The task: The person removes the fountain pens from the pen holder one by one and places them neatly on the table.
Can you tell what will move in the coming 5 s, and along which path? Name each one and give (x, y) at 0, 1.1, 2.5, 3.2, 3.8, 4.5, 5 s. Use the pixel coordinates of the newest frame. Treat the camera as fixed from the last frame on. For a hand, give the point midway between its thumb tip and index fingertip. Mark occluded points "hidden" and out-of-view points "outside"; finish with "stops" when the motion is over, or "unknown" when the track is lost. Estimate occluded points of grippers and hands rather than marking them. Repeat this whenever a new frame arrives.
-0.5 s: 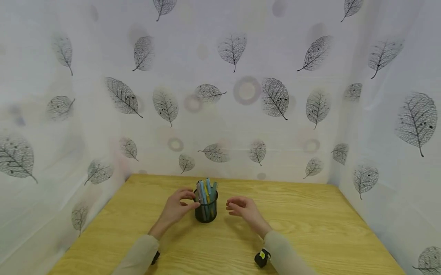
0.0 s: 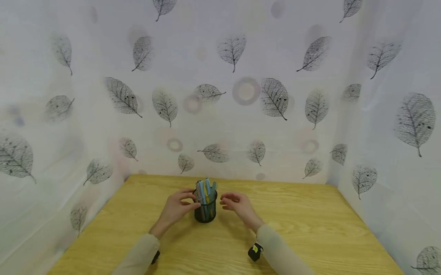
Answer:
green fountain pen: (212, 197) (212, 197) (212, 197) (217, 190) (225, 184) (226, 198) (226, 205)
right hand: (222, 198) (216, 188) (214, 185) (224, 175) (236, 171) (230, 180) (225, 189)

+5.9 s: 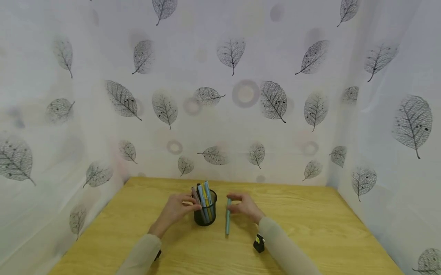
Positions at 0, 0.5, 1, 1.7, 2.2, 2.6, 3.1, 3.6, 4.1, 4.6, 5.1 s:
right hand: (227, 202) (225, 206) (226, 206) (226, 207) (228, 208) (229, 208) (231, 205) (226, 199) (219, 193) (214, 191) (211, 187)

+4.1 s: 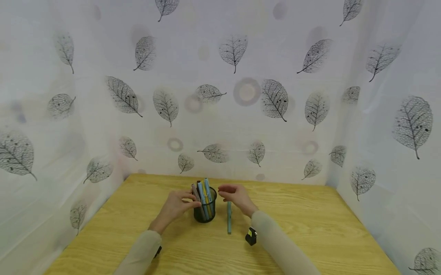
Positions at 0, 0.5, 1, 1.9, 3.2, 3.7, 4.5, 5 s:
light blue fountain pen: (209, 195) (209, 195) (209, 195) (209, 195) (211, 197) (211, 197) (214, 188) (216, 183)
right hand: (219, 191) (214, 188) (211, 185) (206, 181) (207, 184) (209, 184) (213, 174) (217, 169)

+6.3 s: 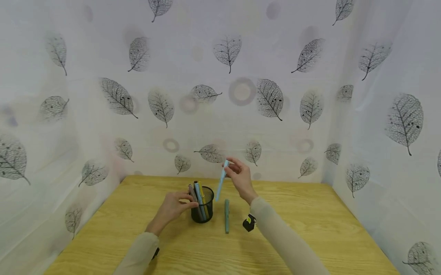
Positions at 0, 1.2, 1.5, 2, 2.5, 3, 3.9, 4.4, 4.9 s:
light blue fountain pen: (222, 181) (230, 198) (232, 203) (235, 211) (238, 215) stops
right hand: (224, 163) (229, 181) (230, 186) (232, 196) (236, 201) stops

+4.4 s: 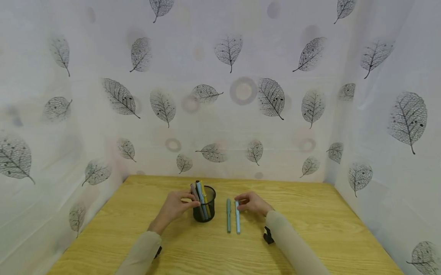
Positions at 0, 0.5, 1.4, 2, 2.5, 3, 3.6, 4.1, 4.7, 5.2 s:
pinkish-gray fountain pen: (197, 199) (197, 199) (197, 199) (197, 199) (197, 199) (197, 199) (201, 198) (204, 198) (206, 198) (208, 195)
right hand: (235, 205) (237, 202) (226, 192) (211, 187) (200, 186) (193, 185) (193, 186) (200, 187) (202, 188) (206, 181)

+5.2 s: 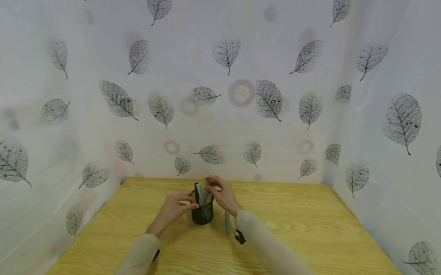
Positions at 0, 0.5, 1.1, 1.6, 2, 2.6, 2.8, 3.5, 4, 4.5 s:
pinkish-gray fountain pen: (206, 197) (206, 198) (207, 195) (210, 192) (216, 189) (223, 189) (224, 193) (230, 202) (238, 205) (243, 209)
right hand: (205, 183) (206, 183) (208, 183) (215, 178) (222, 175) (230, 175) (229, 178) (232, 187) (237, 190) (242, 194)

